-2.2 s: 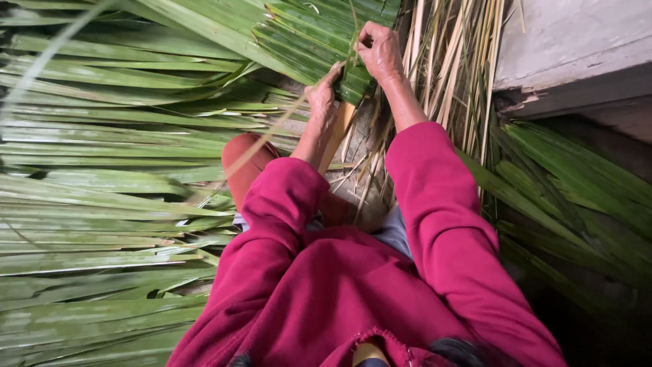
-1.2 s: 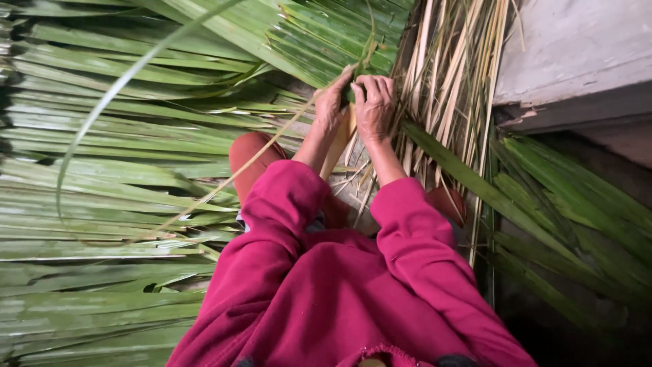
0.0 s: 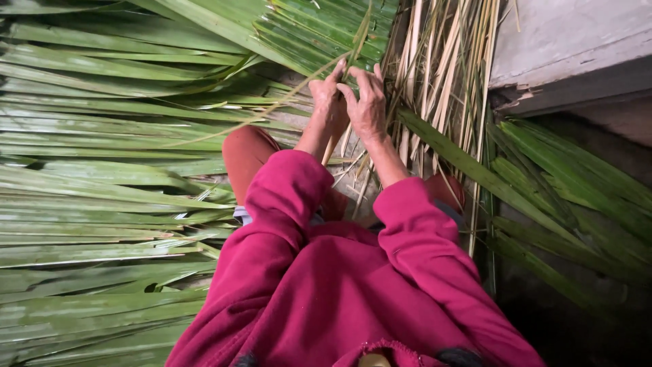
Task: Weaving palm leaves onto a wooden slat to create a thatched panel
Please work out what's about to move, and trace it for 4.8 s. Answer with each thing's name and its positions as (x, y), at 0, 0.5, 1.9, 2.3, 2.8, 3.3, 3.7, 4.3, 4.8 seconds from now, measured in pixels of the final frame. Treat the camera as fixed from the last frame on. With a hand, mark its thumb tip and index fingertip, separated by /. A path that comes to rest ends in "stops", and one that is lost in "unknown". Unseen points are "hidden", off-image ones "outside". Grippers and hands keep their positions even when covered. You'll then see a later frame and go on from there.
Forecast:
thin binding strip: (301, 87) (322, 67) (356, 42) (350, 35) (350, 40) (338, 46) (335, 79) (109, 129) (109, 129)
long green palm leaf: (489, 180) (489, 180) (489, 180) (489, 180) (489, 180) (489, 180) (489, 180) (489, 180) (511, 160)
left hand: (340, 66)/(342, 80) (340, 66)/(338, 85) (335, 65)/(330, 88) (335, 63)/(333, 82) (336, 68)/(338, 79) (337, 66)/(335, 70) (339, 63)/(338, 82) (340, 56)/(340, 73) (177, 88)/(164, 71)
right hand: (341, 86)/(349, 71) (337, 87)/(340, 98) (335, 90)/(336, 99) (333, 91)/(337, 99) (339, 82)/(341, 85) (327, 90)/(330, 90) (337, 86)/(334, 91) (426, 144)/(432, 145) (460, 137)/(460, 133)

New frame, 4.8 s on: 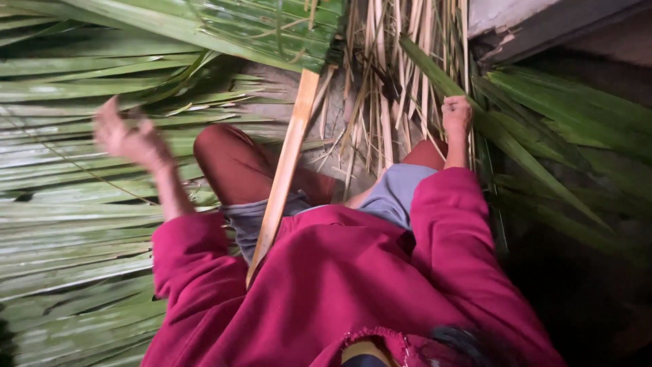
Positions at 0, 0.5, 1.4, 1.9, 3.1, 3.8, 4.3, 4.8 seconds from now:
thin binding strip: (71, 163) (71, 163) (127, 136) (253, 110) (330, 111) (357, 116) (380, 115) (347, 104)
curved knife with wooden handle: (382, 82) (382, 82) (382, 82) (382, 82) hidden (435, 84) (415, 101) (440, 84)
long green palm leaf: (489, 124) (503, 129) (500, 138) stops
left hand: (139, 109)/(120, 96) (136, 152)/(95, 166) (78, 110)/(48, 111) (315, 114)/(305, 118) (318, 122)/(324, 116) (306, 144)/(315, 144) (371, 113)/(370, 122) (375, 139)/(371, 126)
right hand: (447, 107)/(446, 103) (461, 109)/(467, 91) (415, 116)/(414, 110) (429, 123)/(429, 113) (346, 108)/(354, 108) (407, 88)/(408, 82) (386, 114)/(387, 106) (419, 82)/(419, 80)

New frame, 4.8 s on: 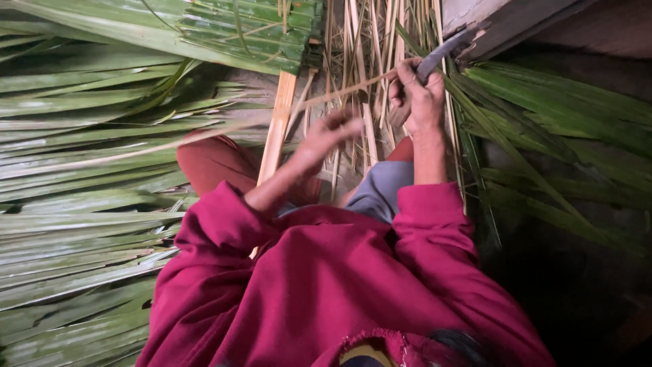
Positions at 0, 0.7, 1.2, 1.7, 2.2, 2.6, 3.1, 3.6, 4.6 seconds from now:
thin binding strip: (331, 96) (325, 93) (346, 110) (366, 87) (364, 99) (363, 108) (360, 104) (362, 111) (353, 105)
curved knife with wooden handle: (422, 73) (428, 93) (413, 86) (401, 94) (375, 108) (375, 110) (370, 119) (375, 124) (366, 126)
left hand: (360, 130)/(356, 117) (269, 90)/(281, 95) (319, 147)/(324, 153) (356, 101)/(358, 95) (357, 102)/(360, 107) (364, 107)/(367, 93) (354, 107)/(354, 117) (357, 114)/(352, 125) (347, 109)/(349, 113)
right hand: (401, 72)/(402, 70) (412, 90)/(416, 81) (390, 78)/(395, 70) (385, 87)/(382, 70) (380, 104)/(376, 80) (378, 107)/(374, 83) (373, 117)/(369, 92) (378, 122)/(372, 101) (364, 128)/(359, 96)

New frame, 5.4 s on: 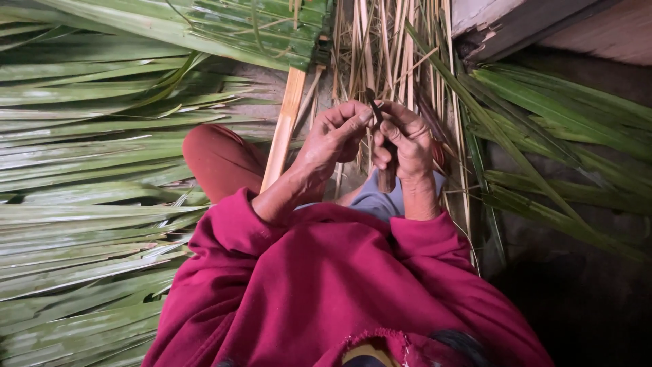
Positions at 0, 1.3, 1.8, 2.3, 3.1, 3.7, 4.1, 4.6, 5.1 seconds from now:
thin binding strip: (371, 112) hidden (27, 171) (12, 166) (6, 146) (267, 38) (276, 36) (290, 34) (310, 41)
curved knife with wooden handle: (380, 124) (426, 117) (420, 118) (382, 109) (396, 86) (422, 78) (415, 79) (395, 93) (395, 93)
palm leaf panel on wooden slat: (261, 24) (261, 24) (261, 24) (261, 24) (261, 24) (261, 24) (261, 24) (221, 37) (221, 38)
right hand: (387, 122)/(381, 103) (432, 97)/(436, 90) (424, 104)/(427, 95) (381, 101)/(385, 93) (403, 77)/(400, 70) (427, 67)/(426, 60) (425, 61)/(419, 53) (296, 76)/(293, 60) (298, 66)/(296, 63)

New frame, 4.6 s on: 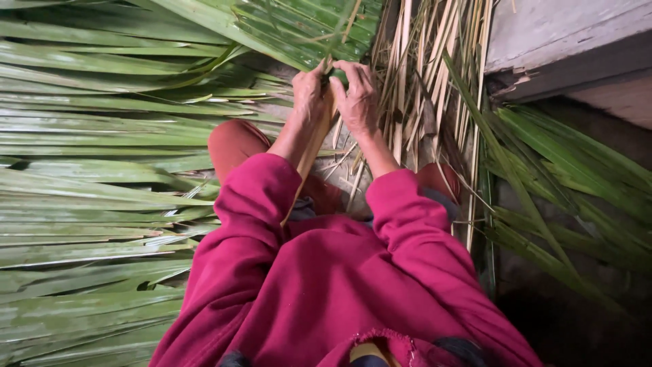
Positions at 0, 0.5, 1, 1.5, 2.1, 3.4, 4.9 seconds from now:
thin binding strip: (334, 39) (352, 48) (343, 45) (335, 44) (333, 62) (339, 48) (317, 87)
right hand: (335, 78)/(337, 63) (338, 70)/(337, 67) (327, 77)/(333, 65) (325, 75)/(330, 83) (327, 80)/(330, 86) (328, 78)/(328, 77) (311, 101)/(314, 74)

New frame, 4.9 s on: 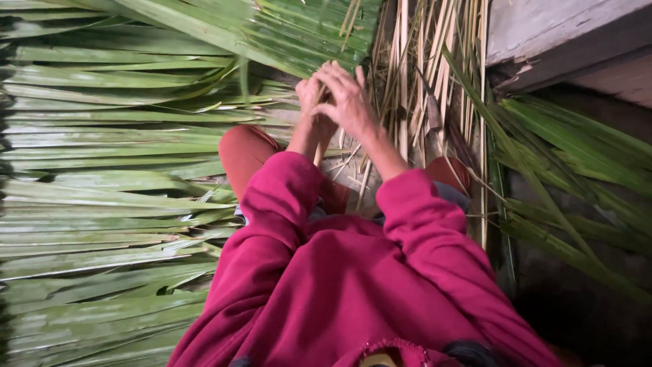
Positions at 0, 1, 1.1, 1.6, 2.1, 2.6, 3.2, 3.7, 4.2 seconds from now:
thin binding strip: (318, 92) (324, 98) (322, 106) (322, 94) (317, 88) (322, 125) (320, 92) (153, 87) (293, 33)
left hand: (325, 70)/(327, 66) (327, 77)/(328, 77) (325, 78)/(327, 81) (329, 70)/(333, 75) (328, 73)/(332, 77) (325, 68)/(330, 77) (329, 72)/(333, 76) (327, 71)/(327, 83) (326, 75)/(332, 81)
right hand: (313, 106)/(315, 80) (317, 106)/(315, 87) (315, 121)/(312, 86) (330, 84)/(332, 92) (337, 76)/(338, 80) (332, 78)/(327, 71) (319, 90)/(323, 84) (334, 85)/(330, 83) (330, 84)/(330, 88)

